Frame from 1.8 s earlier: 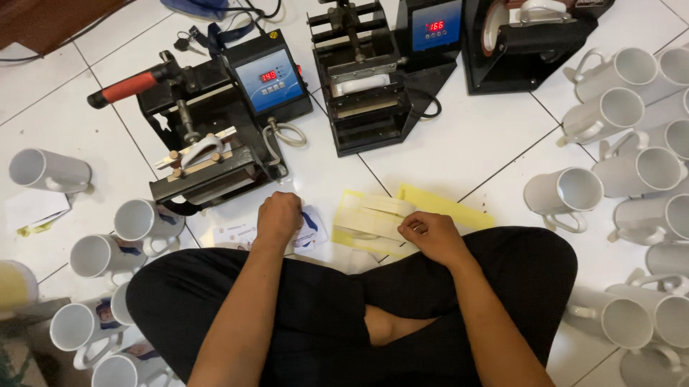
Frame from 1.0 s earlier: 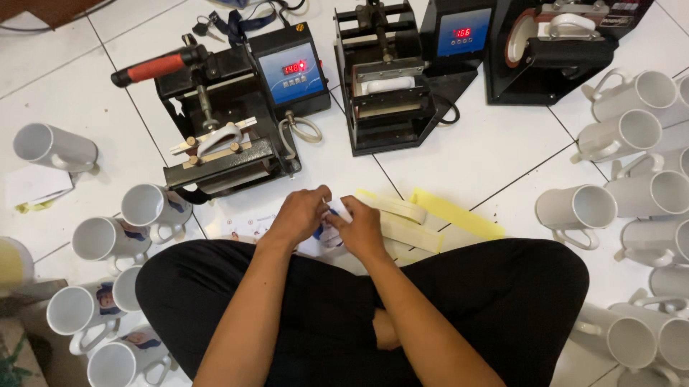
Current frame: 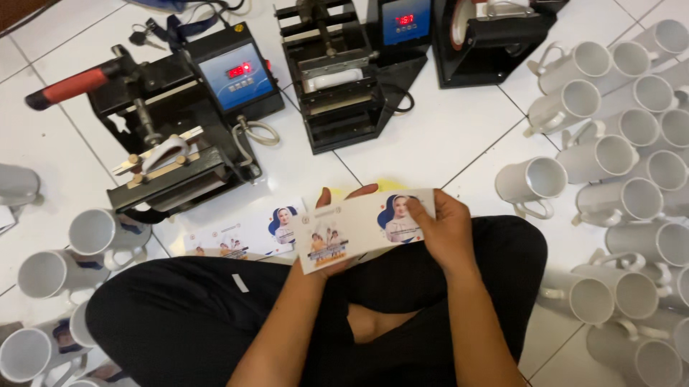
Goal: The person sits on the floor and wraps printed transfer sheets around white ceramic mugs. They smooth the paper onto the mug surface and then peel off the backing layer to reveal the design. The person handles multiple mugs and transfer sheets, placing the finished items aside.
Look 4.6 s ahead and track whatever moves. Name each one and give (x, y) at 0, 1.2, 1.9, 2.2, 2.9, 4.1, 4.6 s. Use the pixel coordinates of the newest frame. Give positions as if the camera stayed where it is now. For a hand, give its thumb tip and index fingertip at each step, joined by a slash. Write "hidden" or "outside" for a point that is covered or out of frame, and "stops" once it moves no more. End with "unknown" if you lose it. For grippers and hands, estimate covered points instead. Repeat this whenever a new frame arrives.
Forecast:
printed transfer sheet: (366, 227) (364, 229) (366, 229) (382, 225) (397, 259) (381, 265) (365, 258)
white ceramic mug: (578, 296) (578, 296) (569, 311) (604, 315) (420, 240) (383, 242) (365, 238)
left hand: (330, 195)/(375, 194) (332, 206)/(374, 202) (332, 204)/(376, 202) (345, 194)/(392, 202) (373, 196)/(416, 217) (385, 283)/(384, 229) (365, 270)/(367, 224)
right hand: (409, 205)/(411, 205) (556, 301)/(545, 298) (570, 337)/(555, 335) (637, 354)/(629, 353) (463, 243)/(474, 282) (431, 234)/(445, 271) (410, 249)/(411, 264)

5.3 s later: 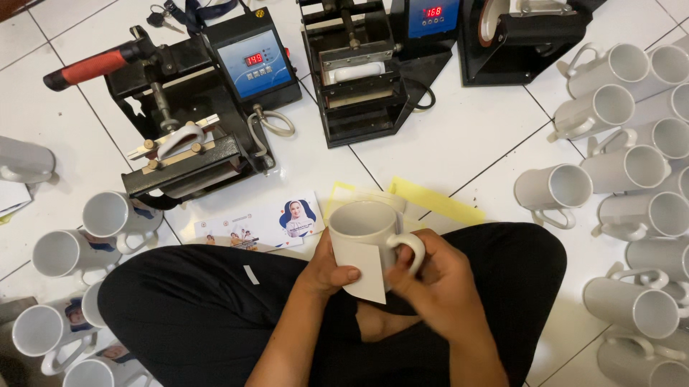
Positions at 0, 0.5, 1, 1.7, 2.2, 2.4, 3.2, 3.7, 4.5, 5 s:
printed transfer sheet: (361, 266) (365, 256) (360, 258) (357, 241) (334, 232) (325, 235) (315, 238) (325, 236) stops
white ceramic mug: (364, 243) (368, 247) (364, 248) (360, 233) (340, 221) (332, 224) (325, 224) (333, 226) stops
left hand: (358, 278)/(368, 224) (368, 277)/(376, 226) (364, 277)/(369, 227) (354, 258)/(359, 213) (342, 243)/(338, 200) (323, 251)/(341, 206) (307, 252)/(340, 198) (317, 244)/(344, 196) (320, 243)/(344, 212) (325, 243)/(337, 208)
right hand: (391, 270)/(398, 260) (379, 274)/(417, 278) (373, 278)/(400, 267) (374, 257)/(398, 247) (344, 248)/(384, 238) (332, 253)/(369, 244) (326, 255)/(356, 227) (333, 249)/(362, 236) (329, 250)/(358, 219) (332, 250)/(366, 214)

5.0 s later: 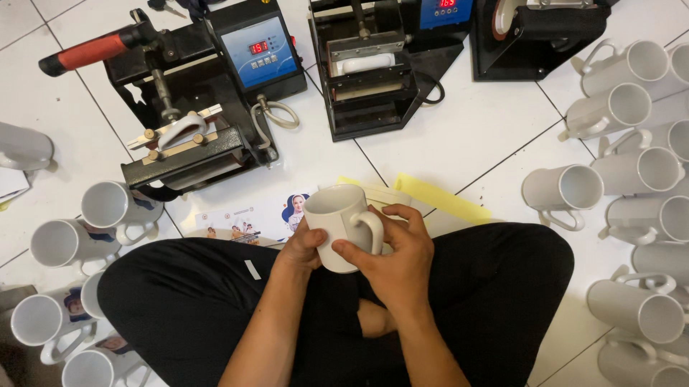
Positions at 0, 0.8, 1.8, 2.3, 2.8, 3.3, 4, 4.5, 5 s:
printed transfer sheet: (331, 233) (325, 240) (335, 239) (342, 232) (341, 232) (338, 234) (333, 238) (333, 240) (344, 242)
white ceramic mug: (339, 226) (336, 230) (343, 228) (348, 226) (347, 227) (344, 229) (342, 231) (341, 232) (349, 236)
left hand: (332, 242)/(345, 205) (314, 251)/(358, 211) (335, 258)/(354, 207) (348, 247)/(348, 206) (345, 239)/(345, 205) (349, 252)/(347, 206) (343, 256)/(348, 210) (341, 260)/(346, 212) (348, 263)/(350, 211)
right hand: (341, 250)/(376, 214) (334, 255)/(367, 224) (349, 251)/(373, 228) (357, 246)/(383, 212) (355, 244)/(378, 212) (353, 248)/(378, 221) (347, 251)/(376, 221) (349, 254)/(374, 225) (366, 255)/(380, 235)

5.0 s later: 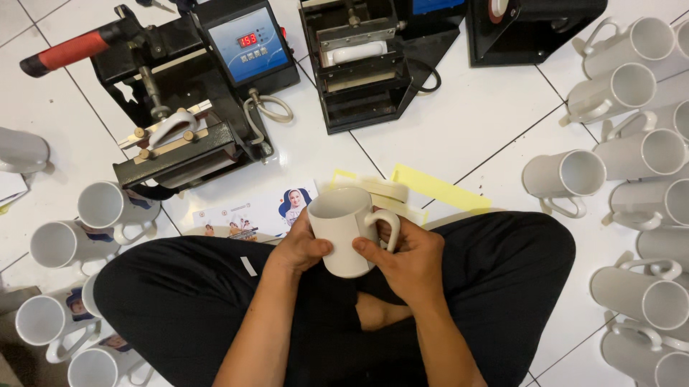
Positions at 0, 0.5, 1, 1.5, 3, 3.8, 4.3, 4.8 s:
printed transfer sheet: (339, 236) (343, 240) (331, 233) (287, 208) (291, 213) (292, 211) (294, 211) (306, 213)
white ceramic mug: (344, 230) (348, 235) (336, 223) (294, 201) (297, 204) (298, 202) (299, 202) (305, 202)
yellow backing sheet with tape strips: (398, 193) (398, 193) (398, 193) (398, 193) (367, 207) (371, 203) (378, 201) (367, 189)
small white tape strip: hidden hidden hidden hidden hidden hidden (418, 187) (369, 208)
left hand: (344, 258)/(346, 205) (355, 261)/(352, 211) (337, 241)/(332, 204) (287, 215)/(287, 175) (289, 218)/(292, 176) (292, 220)/(293, 180) (293, 219)/(291, 179) (309, 221)/(299, 184)
right hand: (361, 249)/(376, 229) (365, 250)/(378, 232) (373, 234)/(381, 204) (380, 204)/(366, 185) (389, 200)/(382, 181) (390, 194)/(391, 192) (405, 190)/(408, 190) (369, 226)/(386, 192)

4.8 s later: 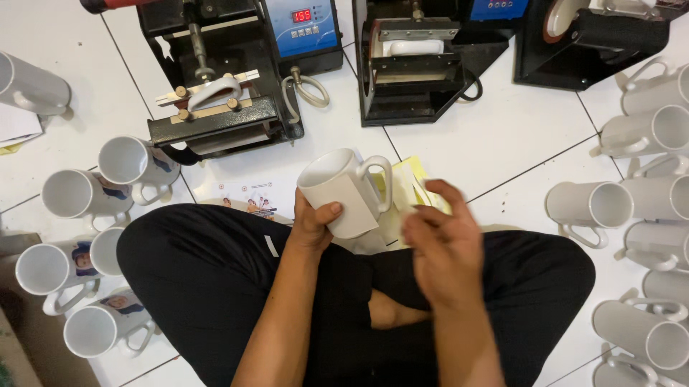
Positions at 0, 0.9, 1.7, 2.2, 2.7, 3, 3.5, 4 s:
printed transfer sheet: (341, 204) (340, 207) (341, 215) (312, 211) (318, 211) (333, 206) (334, 211) (336, 213)
white ceramic mug: (341, 193) (340, 197) (344, 207) (321, 201) (328, 200) (342, 196) (343, 201) (343, 203)
small white tape strip: (410, 210) (372, 199) (362, 211) (356, 217) (365, 220) (375, 216) (376, 222) (377, 224)
small white tape strip: hidden hidden hidden hidden hidden (431, 182) (439, 189) (439, 194)
left hand: (345, 213)/(337, 174) (353, 215)/(339, 178) (352, 229)/(345, 186) (308, 224)/(318, 174) (317, 224)/(326, 173) (331, 215)/(342, 168) (332, 222)/(340, 174) (332, 224)/(340, 176)
right hand: (409, 227)/(430, 196) (367, 207)/(403, 194) (373, 215)/(403, 192) (438, 215)/(443, 186) (435, 204)/(432, 175) (436, 200)/(430, 178) (439, 206)/(437, 185) (441, 209)/(434, 194)

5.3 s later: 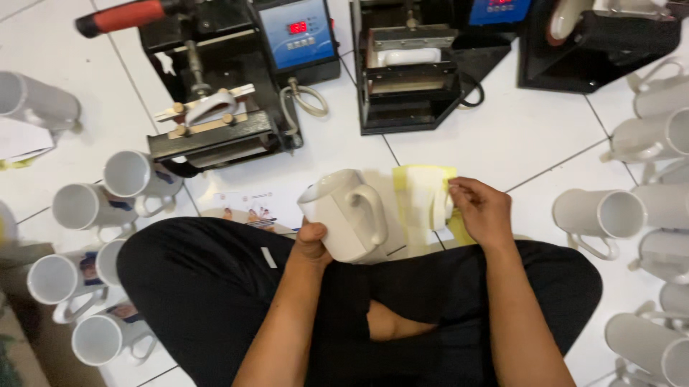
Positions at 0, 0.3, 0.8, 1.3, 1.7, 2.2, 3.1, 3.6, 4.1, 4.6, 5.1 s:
printed transfer sheet: (334, 226) (329, 228) (320, 235) (312, 239) (307, 243) (301, 253) (318, 293) (327, 295) (327, 277) (326, 239) (336, 238)
white ceramic mug: (341, 216) (339, 218) (331, 225) (323, 229) (318, 233) (314, 242) (325, 259) (335, 260) (338, 250) (340, 226) (348, 226)
yellow backing sheet with tape strips: (426, 204) (432, 205) (436, 197) (426, 223) (435, 206) (460, 143) stops
small white tape strip: hidden hidden hidden hidden hidden (435, 276) (371, 292) (371, 292) hidden hidden hidden
left hand: (329, 238)/(338, 192) (323, 243)/(336, 194) (312, 247)/(337, 195) (298, 249)/(337, 193) (287, 256)/(340, 198) (284, 266)/(324, 204) (300, 292)/(344, 253) (306, 291)/(322, 281) (314, 277)/(357, 236) (330, 249)/(371, 195) (351, 245)/(376, 188)
right hand: (455, 196)/(453, 187) (464, 186)/(460, 182) (463, 192)/(458, 190) (427, 256)/(428, 256) (467, 256)/(461, 253) (445, 275)/(441, 259) (370, 287)/(374, 271) (369, 285)/(370, 274) (374, 269)/(376, 275) (365, 248)/(381, 255) (381, 227)/(381, 245)

